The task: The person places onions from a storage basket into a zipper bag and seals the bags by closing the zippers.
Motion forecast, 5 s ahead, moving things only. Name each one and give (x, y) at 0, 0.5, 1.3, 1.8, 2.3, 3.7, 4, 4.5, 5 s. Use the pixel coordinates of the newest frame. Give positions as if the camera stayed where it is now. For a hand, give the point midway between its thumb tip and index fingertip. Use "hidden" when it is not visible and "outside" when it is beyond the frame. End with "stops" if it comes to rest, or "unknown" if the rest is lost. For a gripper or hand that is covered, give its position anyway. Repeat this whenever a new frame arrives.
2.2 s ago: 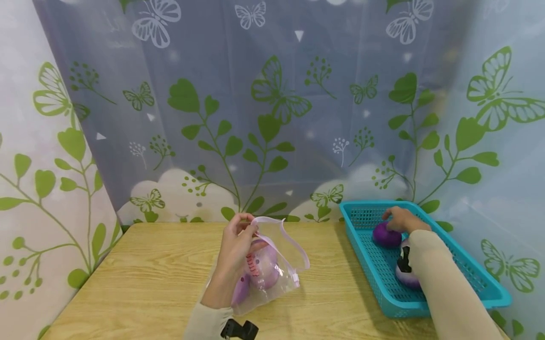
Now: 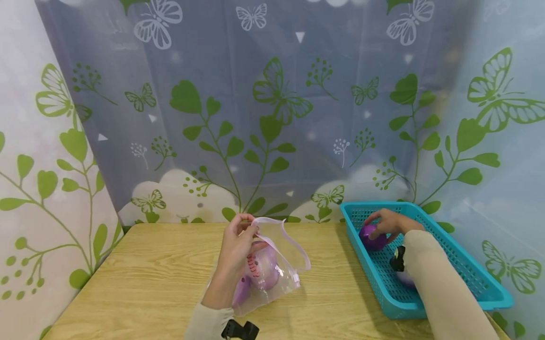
dark purple onion: (373, 237) (372, 233) (371, 227) (368, 219) (355, 215) (317, 225) (307, 229) (294, 238) (289, 237)
right hand: (363, 228) (361, 224) (359, 218) (355, 212) (344, 209) (310, 219) (301, 224) (290, 232) (284, 232)

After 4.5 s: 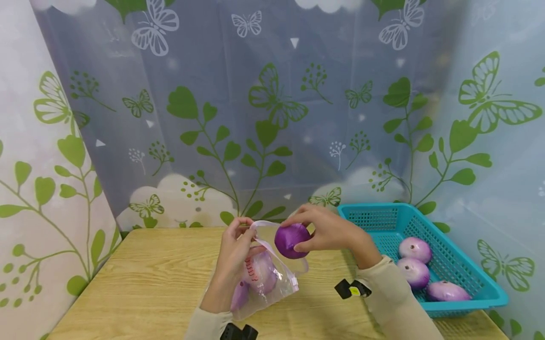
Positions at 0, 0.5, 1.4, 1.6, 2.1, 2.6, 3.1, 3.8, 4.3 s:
dark purple onion: (292, 240) (287, 239) (270, 246) (268, 250) (264, 259) (269, 268) stops
right hand: (287, 235) (282, 234) (270, 241) (269, 243) (269, 248) (279, 238) (293, 233) (316, 229) (333, 223)

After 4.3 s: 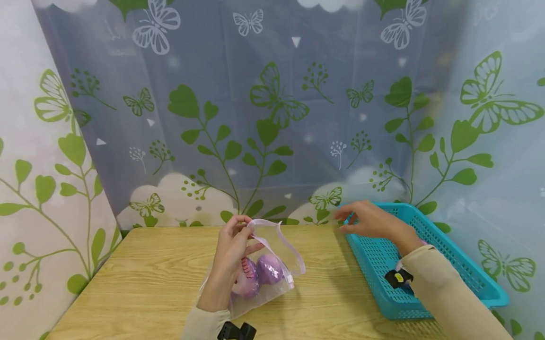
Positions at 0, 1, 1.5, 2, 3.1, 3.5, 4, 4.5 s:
clear zipper bag: (258, 272) (258, 273) (258, 274) (258, 276) (253, 285) stops
dark purple onion: (271, 269) (271, 270) (271, 272) (273, 275) (276, 285) stops
pale purple onion: (415, 251) (415, 251) (415, 250) (414, 251) hidden (409, 253) (410, 248) (397, 229)
left hand: (255, 221) (257, 223) (259, 225) (262, 228) (268, 244) stops
right hand: (333, 222) (383, 229) (396, 233) (404, 237) unknown

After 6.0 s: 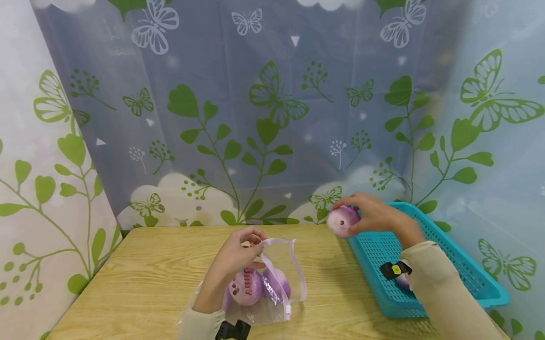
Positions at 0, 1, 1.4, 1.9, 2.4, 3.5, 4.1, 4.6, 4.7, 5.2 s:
clear zipper bag: (254, 285) (254, 270) (251, 274) (247, 276) stops
dark purple onion: (276, 285) (275, 267) (274, 272) (272, 278) (267, 278) stops
pale purple onion: (343, 222) (323, 231) (312, 238) (306, 246) (299, 253) (275, 252) (263, 249) (255, 248) stops
left hand: (267, 240) (263, 231) (266, 236) (268, 241) (267, 241) (262, 233) stops
right hand: (336, 219) (316, 229) (306, 236) (301, 243) (295, 248) (277, 248) (273, 252) (278, 253) (281, 252) (307, 237)

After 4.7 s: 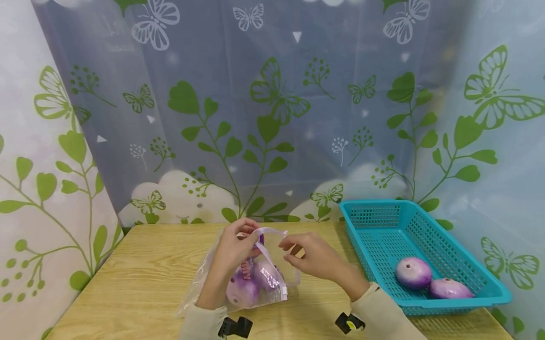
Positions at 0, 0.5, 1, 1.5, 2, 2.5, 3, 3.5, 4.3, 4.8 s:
purple and white onion: (414, 273) (414, 273) (414, 273) (414, 273) (414, 273) (413, 273) (411, 273) (410, 272) (400, 255) (391, 247)
right hand: (282, 249) (308, 235) (345, 232) (377, 245) (394, 248) (396, 253) (393, 255) (392, 256) (385, 242) (377, 236)

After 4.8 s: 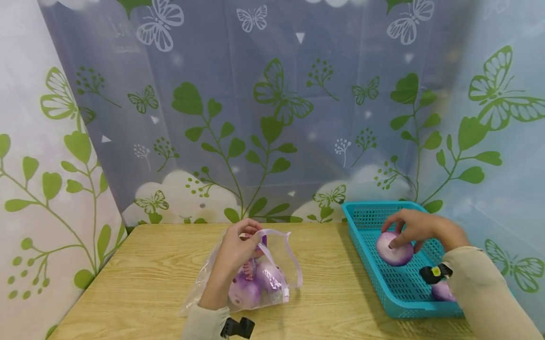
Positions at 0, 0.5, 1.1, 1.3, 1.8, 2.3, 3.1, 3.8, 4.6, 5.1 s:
purple and white onion: (394, 248) (382, 242) (365, 241) (358, 241) (344, 244) (328, 244) (308, 246) (292, 255) (283, 254) (282, 255)
right hand: (380, 237) (368, 231) (352, 230) (346, 231) (333, 235) (320, 234) (302, 236) (286, 244) (280, 244) (278, 245)

